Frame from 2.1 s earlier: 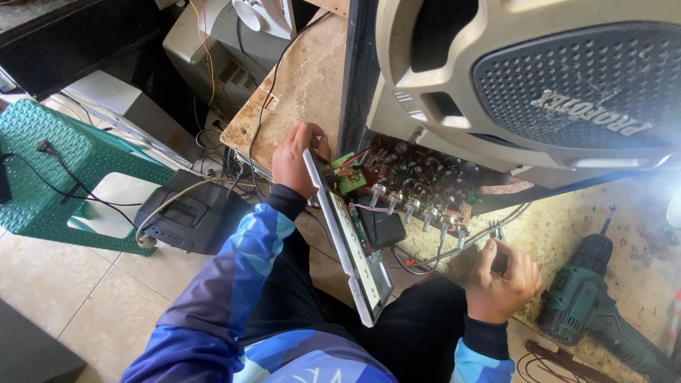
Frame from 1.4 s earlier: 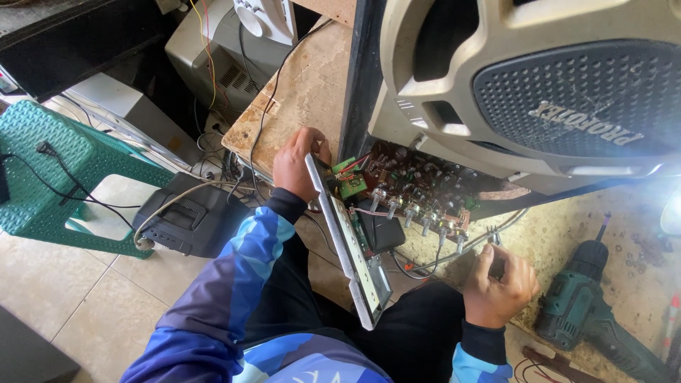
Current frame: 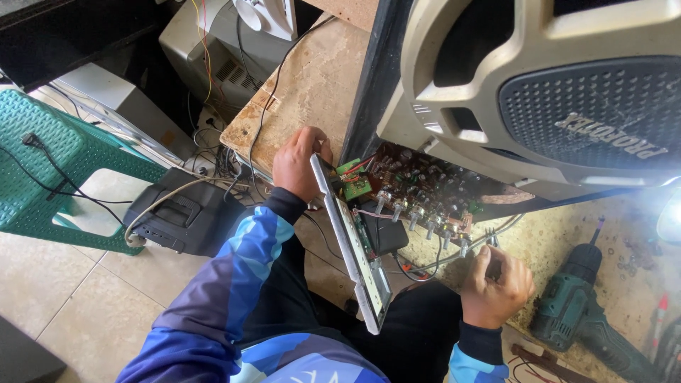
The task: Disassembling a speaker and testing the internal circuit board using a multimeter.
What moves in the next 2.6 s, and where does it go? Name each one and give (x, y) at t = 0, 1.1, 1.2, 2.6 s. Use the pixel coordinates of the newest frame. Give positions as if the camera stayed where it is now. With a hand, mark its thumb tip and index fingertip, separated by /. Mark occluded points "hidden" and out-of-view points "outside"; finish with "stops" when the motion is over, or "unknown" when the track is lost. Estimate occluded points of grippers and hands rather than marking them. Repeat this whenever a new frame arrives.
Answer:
right hand: (488, 252)/(487, 255) (494, 252)/(491, 254) (497, 255)/(495, 258) (359, 170)/(356, 171)

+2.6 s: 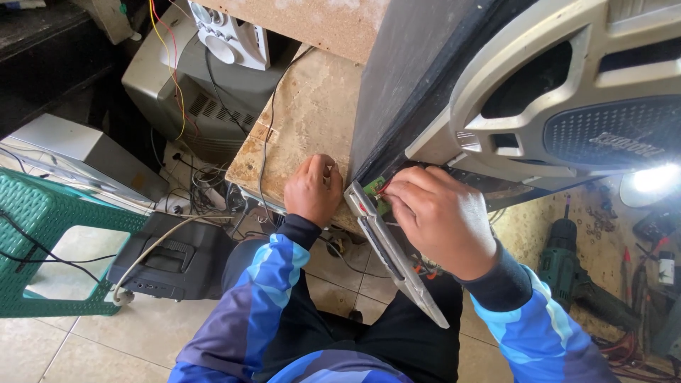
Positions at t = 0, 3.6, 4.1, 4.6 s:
blue-handled wire cutters: hidden (656, 135) (677, 117) hidden
right hand: (393, 191)/(390, 193) (635, 136)/(624, 140) (672, 122)/(676, 126) unknown

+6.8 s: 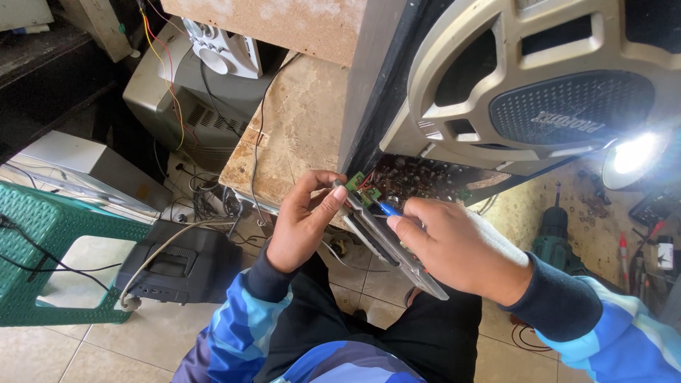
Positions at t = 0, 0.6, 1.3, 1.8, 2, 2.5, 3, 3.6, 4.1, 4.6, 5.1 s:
blue-handled wire cutters: (390, 211) (393, 206) (396, 212) (399, 211) (401, 213) (409, 177) (402, 231) (385, 210) (384, 212) (388, 215) (383, 225)
right hand: (396, 215)/(411, 241) (396, 215)/(426, 234) (397, 224)/(414, 218) (397, 228)/(414, 219) (399, 225)/(424, 227) (422, 188)/(435, 216) (403, 211)/(402, 236) (390, 207)/(409, 244) (388, 211)/(413, 249) (386, 208)/(405, 243) (387, 224)/(390, 252)

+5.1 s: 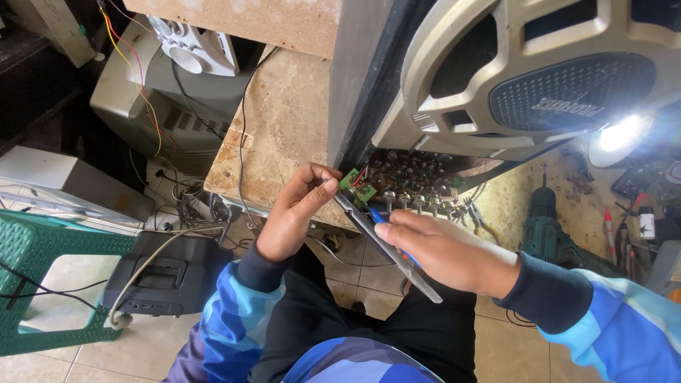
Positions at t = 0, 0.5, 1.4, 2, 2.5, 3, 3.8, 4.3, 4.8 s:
blue-handled wire cutters: (381, 220) (380, 209) (395, 201) (389, 193) (439, 259) (427, 280) (467, 264) (472, 186) (475, 189)
left hand: (333, 183)/(335, 183) (334, 184)/(334, 184) (332, 188)/(354, 181) (335, 188)/(355, 180) (363, 184)/(360, 181) (352, 184)/(363, 187) (359, 173)/(384, 153) (276, 216)/(252, 211) (369, 305)/(375, 290)
right hand: (386, 219)/(390, 247) (383, 211)/(392, 243) (404, 209)/(420, 228) (407, 196)/(410, 222) (459, 274)/(473, 279) (457, 289)/(452, 295) (490, 277)/(473, 270) (481, 196)/(502, 192) (671, 298)/outside

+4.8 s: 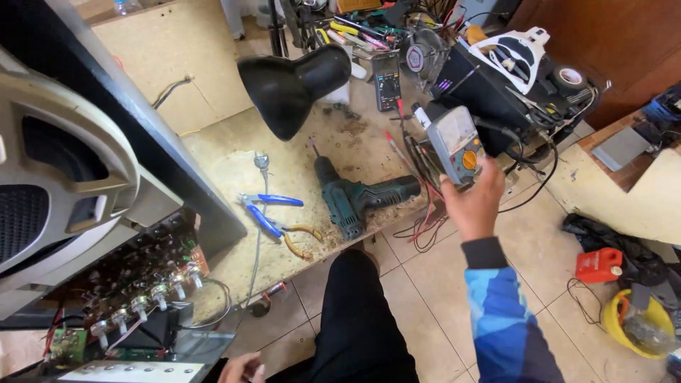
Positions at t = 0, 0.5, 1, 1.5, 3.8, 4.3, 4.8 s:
grey analog multimeter with orange dial: (458, 147) (453, 132) (441, 142) (405, 157) stops
teal cordless drill: (351, 199) (347, 195) (327, 194) (320, 195) (322, 186) stops
red and black multimeter test leads: (428, 202) (428, 202) (434, 213) (410, 226) (428, 215) (412, 215) hidden
left hand: (267, 371)/(262, 353) (381, 217)/(392, 186) (338, 218)/(348, 187) (353, 222)/(354, 203) (415, 239)/(421, 239) (406, 233)/(403, 243) outside
right hand: (445, 181)/(478, 159) (436, 156)/(478, 115) (427, 130)/(443, 117) (396, 156)/(420, 134) unknown

